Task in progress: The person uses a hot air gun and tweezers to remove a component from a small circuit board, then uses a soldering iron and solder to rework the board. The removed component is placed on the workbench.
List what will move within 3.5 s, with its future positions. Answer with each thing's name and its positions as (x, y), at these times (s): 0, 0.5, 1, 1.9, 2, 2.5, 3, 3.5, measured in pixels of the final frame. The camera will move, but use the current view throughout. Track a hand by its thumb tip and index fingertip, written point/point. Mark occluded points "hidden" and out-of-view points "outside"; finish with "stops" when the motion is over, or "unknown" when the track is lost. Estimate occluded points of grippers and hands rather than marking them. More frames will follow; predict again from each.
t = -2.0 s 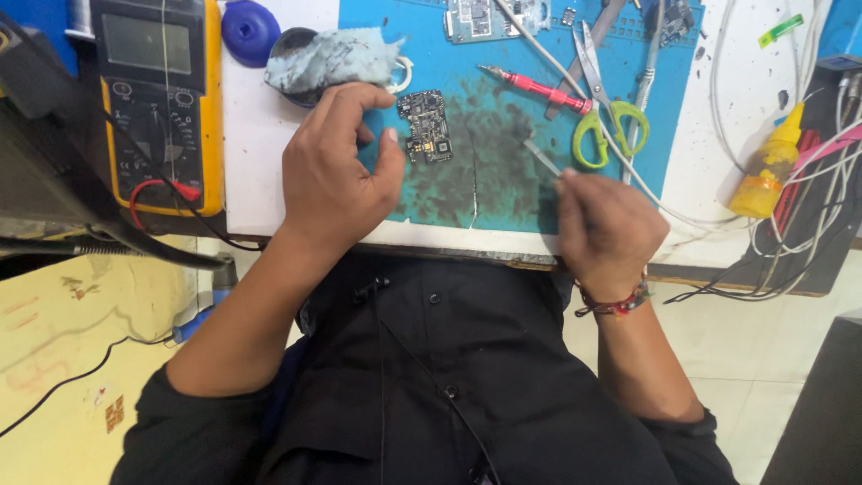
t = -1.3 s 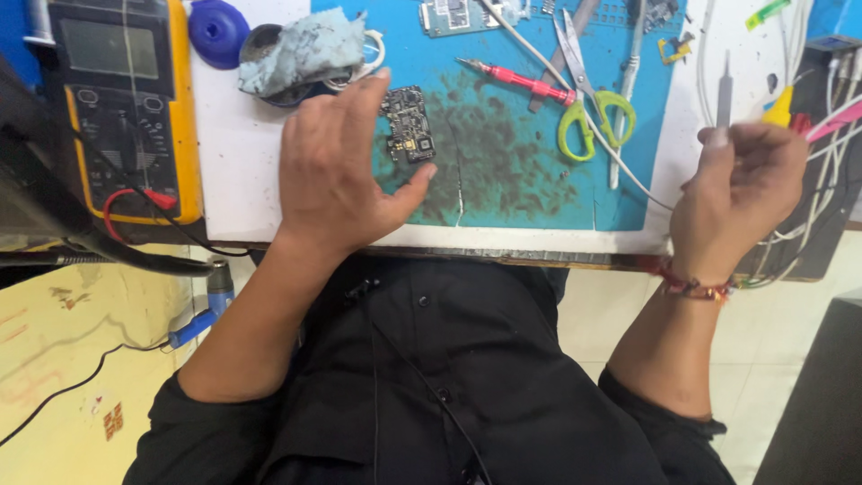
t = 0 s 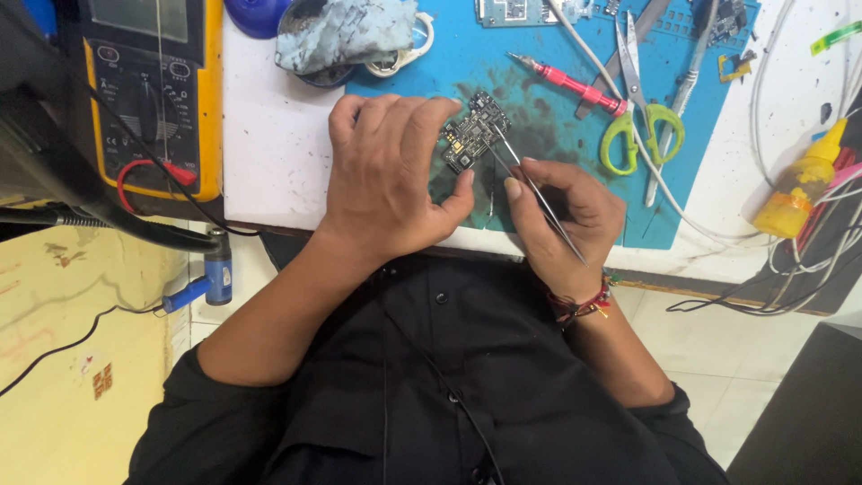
left hand: (466, 171)/(451, 103) (465, 172)/(453, 102) (465, 173)/(452, 104) (464, 175)/(454, 106) (466, 175)/(455, 109) (466, 182)/(451, 130) (467, 183)/(447, 136) (465, 183)/(445, 138)

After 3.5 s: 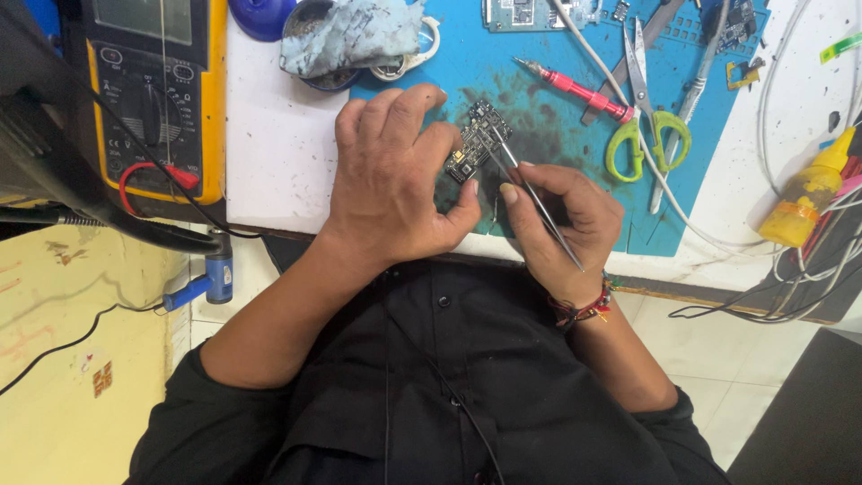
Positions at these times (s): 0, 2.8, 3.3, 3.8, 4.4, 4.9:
metal tweezers: (535, 201) (641, 147) (647, 148) (650, 151) (590, 181) (546, 197)
metal spudger tool: hidden hidden hidden hidden (331, 104) (377, 126)
right hand: (512, 189)/(525, 170) (602, 128)/(621, 109) (610, 128)/(628, 110) (614, 133)/(632, 116) (564, 172)/(584, 143) (520, 177)/(529, 165)

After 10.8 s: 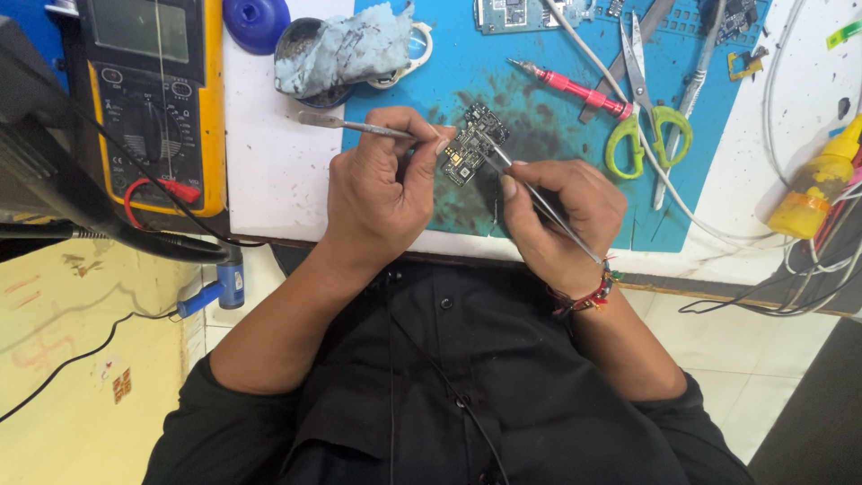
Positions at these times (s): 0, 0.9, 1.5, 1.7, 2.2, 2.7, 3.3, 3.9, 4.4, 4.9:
metal tweezers: (537, 197) (541, 199) (542, 201) (542, 201) (563, 180) (504, 136) (558, 189) (550, 184) (565, 239) (600, 211)
metal spudger tool: (372, 129) (371, 127) (370, 126) (370, 127) (370, 124) (297, 125) (370, 119) stops
left hand: (440, 137)/(423, 128) (439, 137)/(422, 128) (438, 136)/(421, 127) (438, 137)/(421, 128) (437, 135)/(420, 127) (388, 122)/(367, 115) (442, 133)/(423, 126) stops
right hand: (511, 180)/(522, 170) (514, 179)/(524, 172) (515, 180)/(526, 172) (514, 180)/(525, 174) (529, 172)/(533, 147) (475, 175)/(471, 106) (533, 193)/(553, 144) (527, 177)/(545, 134) (549, 211)/(542, 193) (549, 181)/(560, 155)

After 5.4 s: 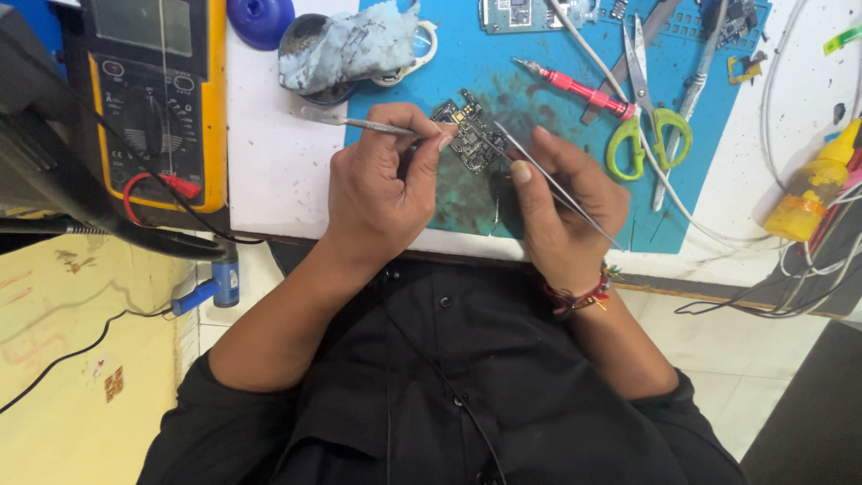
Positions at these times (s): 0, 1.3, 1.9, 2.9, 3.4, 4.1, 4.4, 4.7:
metal tweezers: (552, 185) (537, 189) stops
right hand: (523, 168)/(534, 140) (506, 168)/(515, 154) stops

